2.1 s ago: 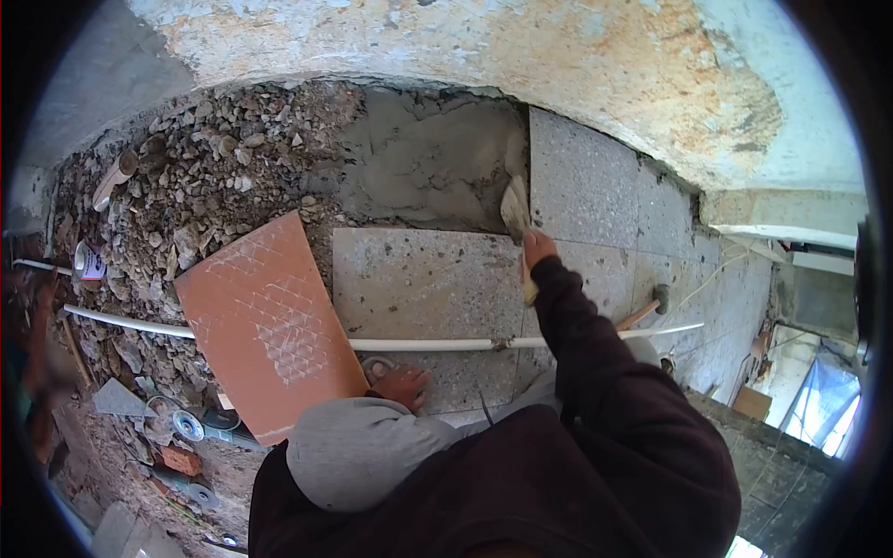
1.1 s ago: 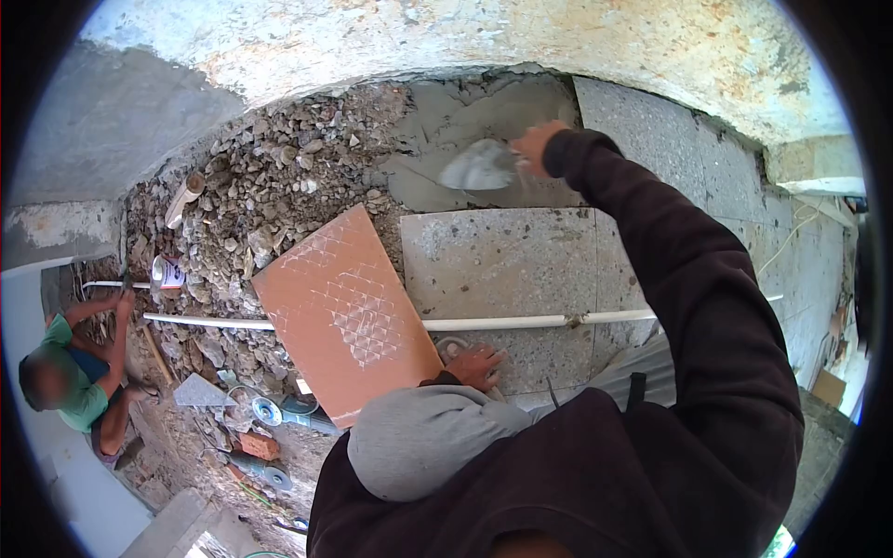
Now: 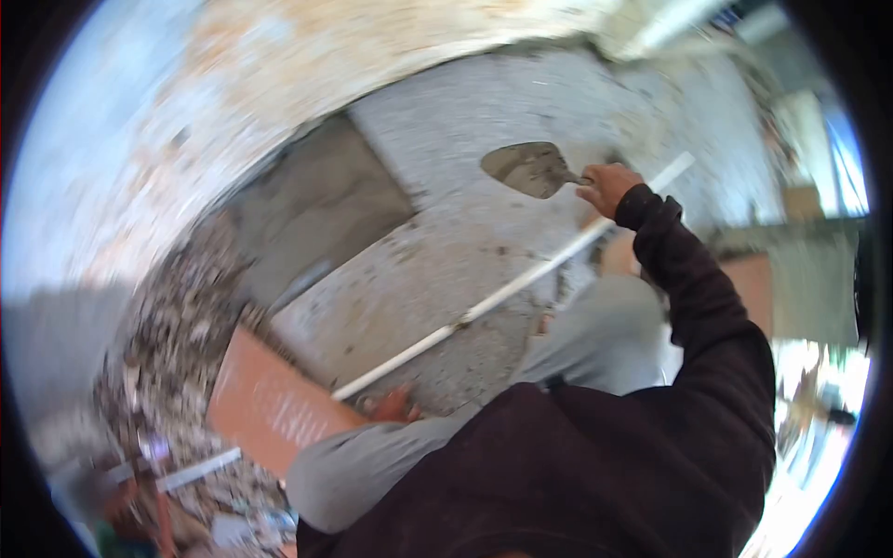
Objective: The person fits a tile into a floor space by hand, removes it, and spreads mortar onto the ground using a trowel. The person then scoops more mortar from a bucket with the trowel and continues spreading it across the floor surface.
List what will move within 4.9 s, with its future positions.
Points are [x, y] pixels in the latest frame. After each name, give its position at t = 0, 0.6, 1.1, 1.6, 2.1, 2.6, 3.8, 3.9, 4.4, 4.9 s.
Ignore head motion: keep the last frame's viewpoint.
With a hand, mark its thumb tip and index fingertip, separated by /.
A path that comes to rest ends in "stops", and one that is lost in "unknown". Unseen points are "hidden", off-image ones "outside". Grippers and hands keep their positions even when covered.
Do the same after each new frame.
metal trowel with wooden handle: [547, 172] [671, 292] [672, 288] [585, 220] [309, 282] [275, 320] [240, 220] [239, 209] [281, 279] [271, 287]
left hand: [417, 408]/[411, 386] [337, 302]/[345, 280] [363, 280]/[368, 269] [357, 337]/[349, 316] [369, 351]/[360, 336] [372, 357]/[360, 331] [372, 356]/[361, 325] [372, 357]/[361, 326] [379, 355]/[365, 324] [381, 355]/[365, 322]
right hand: [585, 192]/[593, 183] [682, 313]/[683, 306] [686, 310]/[686, 312] [620, 237]/[634, 238] [312, 278]/[332, 273] [269, 324]/[290, 314] [247, 223]/[256, 218] [247, 213]/[255, 206] [298, 267]/[296, 258] [282, 273]/[285, 269]

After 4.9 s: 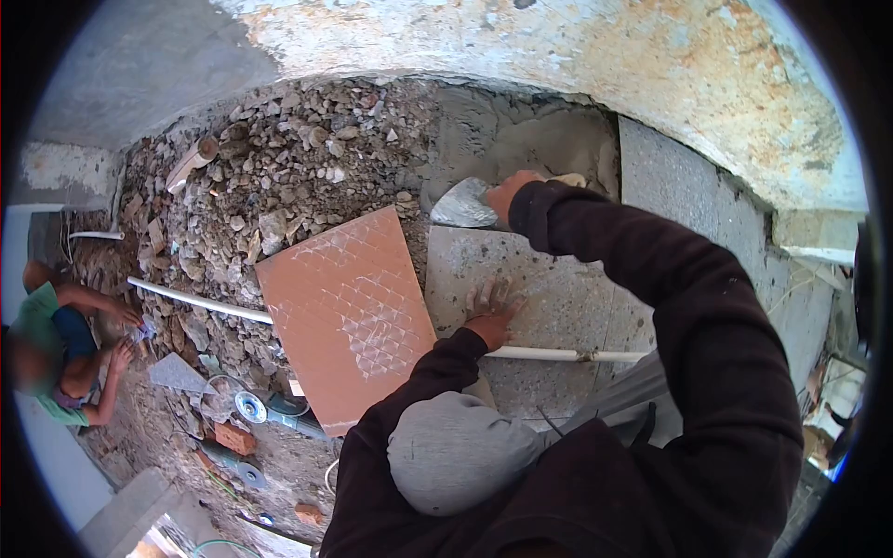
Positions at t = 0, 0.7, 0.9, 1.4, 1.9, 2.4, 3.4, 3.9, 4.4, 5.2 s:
metal trowel with wooden handle: [480, 204] [750, 414] [747, 434] [738, 418] [711, 422] [706, 436] [612, 163] [533, 145] [480, 121] [603, 149]
left hand: [512, 337]/[522, 300] [504, 334]/[516, 307] [571, 335]/[576, 318] [694, 426]/[702, 401] [691, 417]/[696, 405] [670, 364]/[676, 352] [506, 300]/[516, 267] [502, 299]/[514, 267] unknown
right hand: [507, 204]/[506, 201] [749, 443]/[755, 436] [749, 456]/[748, 456] [737, 426]/[735, 427] [699, 440]/[700, 441] [698, 458]/[698, 456] [614, 171]/[621, 162] [547, 154]/[542, 169] [488, 126]/[502, 129] [609, 162]/[616, 167]

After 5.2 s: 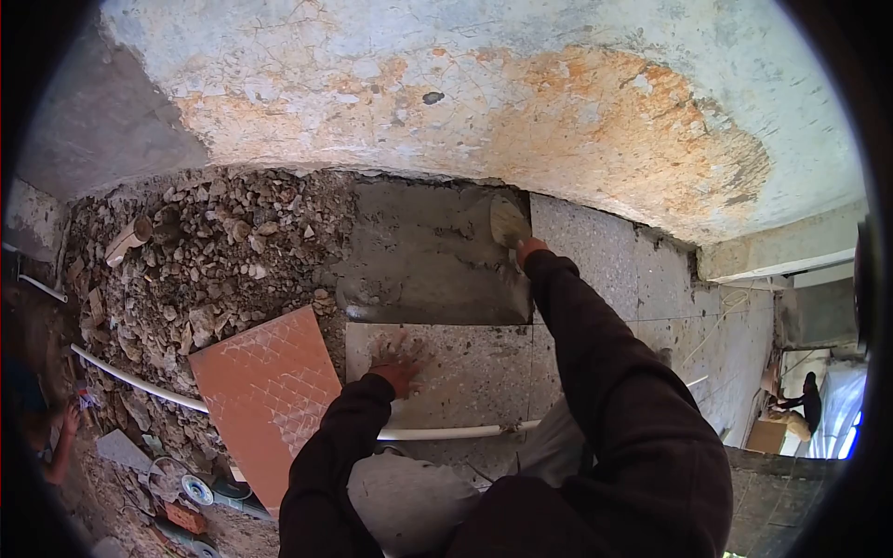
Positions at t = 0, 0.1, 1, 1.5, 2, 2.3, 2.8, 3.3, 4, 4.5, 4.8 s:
metal trowel with wooden handle: [512, 232] [506, 236] [392, 233] [442, 271] [496, 289] [545, 315] [702, 464] [653, 473] [649, 475] [663, 421] [593, 322]
right hand: [518, 244]/[526, 247] [514, 248]/[516, 255] [400, 244]/[407, 251] [462, 288]/[472, 281] [507, 302]/[516, 310] [561, 323]/[567, 343] [703, 485]/[705, 484] [653, 491]/[652, 491] [655, 486]/[653, 495] [675, 442]/[675, 448] [602, 352]/[603, 356]

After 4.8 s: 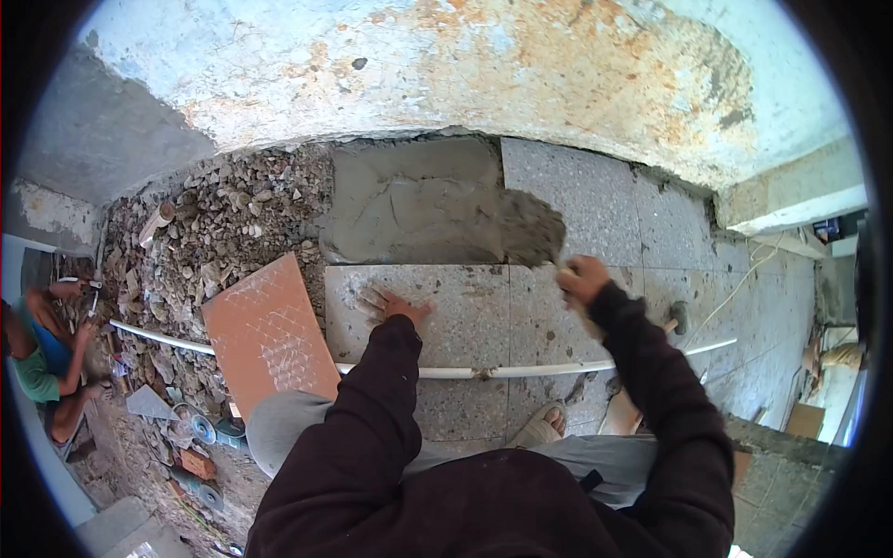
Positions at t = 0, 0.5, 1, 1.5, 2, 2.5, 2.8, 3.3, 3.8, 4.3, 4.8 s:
metal trowel with wooden handle: [544, 244] [488, 227] [404, 200] [367, 231] [464, 226] [483, 177] [482, 253] [437, 239] [353, 241] [358, 166] [353, 153]
right hand: [559, 278]/[564, 283] [494, 242]/[490, 257] [404, 214]/[409, 229] [378, 238]/[390, 237] [471, 237]/[483, 245] [484, 189]/[499, 204] [487, 259]/[494, 274] [438, 250]/[431, 267] [370, 240]/[381, 234] [365, 171]/[377, 167] [358, 148]/[375, 157]

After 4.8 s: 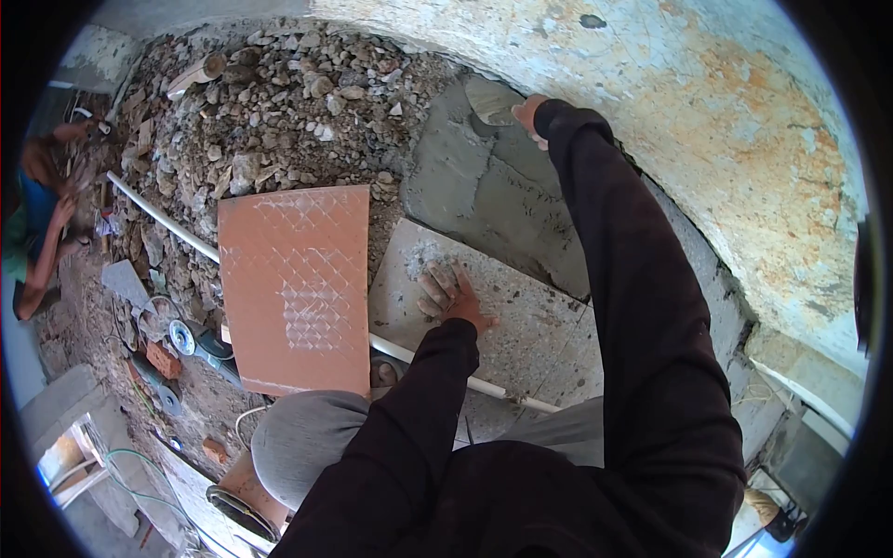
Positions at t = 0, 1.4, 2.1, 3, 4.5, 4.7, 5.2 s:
metal trowel with wooden handle: [504, 106] [566, 242] [581, 189] [600, 266] [618, 505] [611, 510] [642, 504]
left hand: [495, 319]/[451, 263] [496, 321]/[453, 269] [494, 322]/[452, 271] [495, 323]/[450, 268] [484, 308]/[452, 250] [474, 301]/[453, 240] [495, 322]/[465, 263]
right hand: [513, 105]/[527, 127] [576, 263]/[581, 261] [566, 201]/[570, 203] [589, 272]/[578, 277] [607, 519]/[609, 518] [602, 527]/[602, 526] [626, 526]/[626, 525]

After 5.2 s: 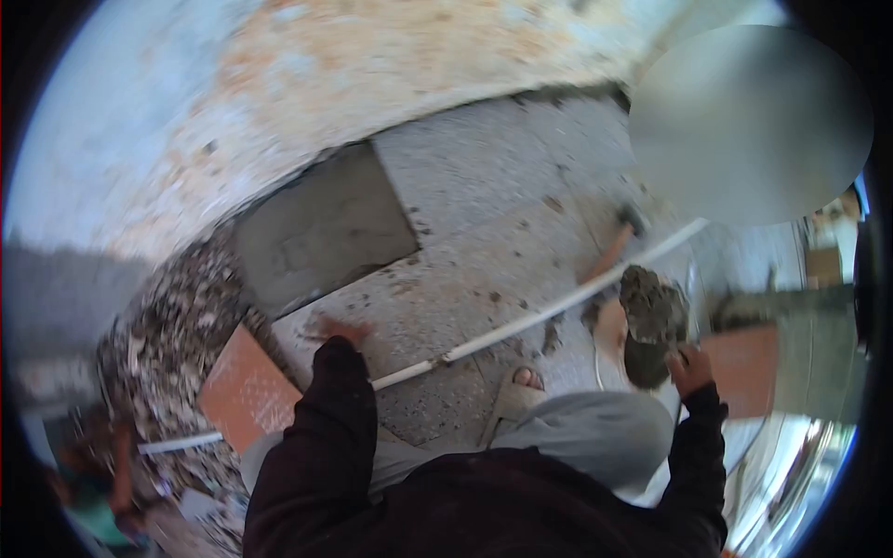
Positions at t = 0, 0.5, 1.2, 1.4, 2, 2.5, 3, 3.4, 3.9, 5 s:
metal trowel with wooden handle: [660, 321] [382, 177] [301, 204] [307, 207] [338, 178] [342, 173] [368, 195] [392, 277] [268, 301] [398, 201]
right hand: [667, 357]/[673, 354] [404, 191]/[413, 183] [308, 212]/[313, 223] [320, 208]/[329, 204] [347, 173]/[352, 188] [350, 164]/[350, 177] [378, 192]/[381, 207] [398, 275]/[402, 289] [284, 296]/[286, 284] [409, 182]/[415, 181]

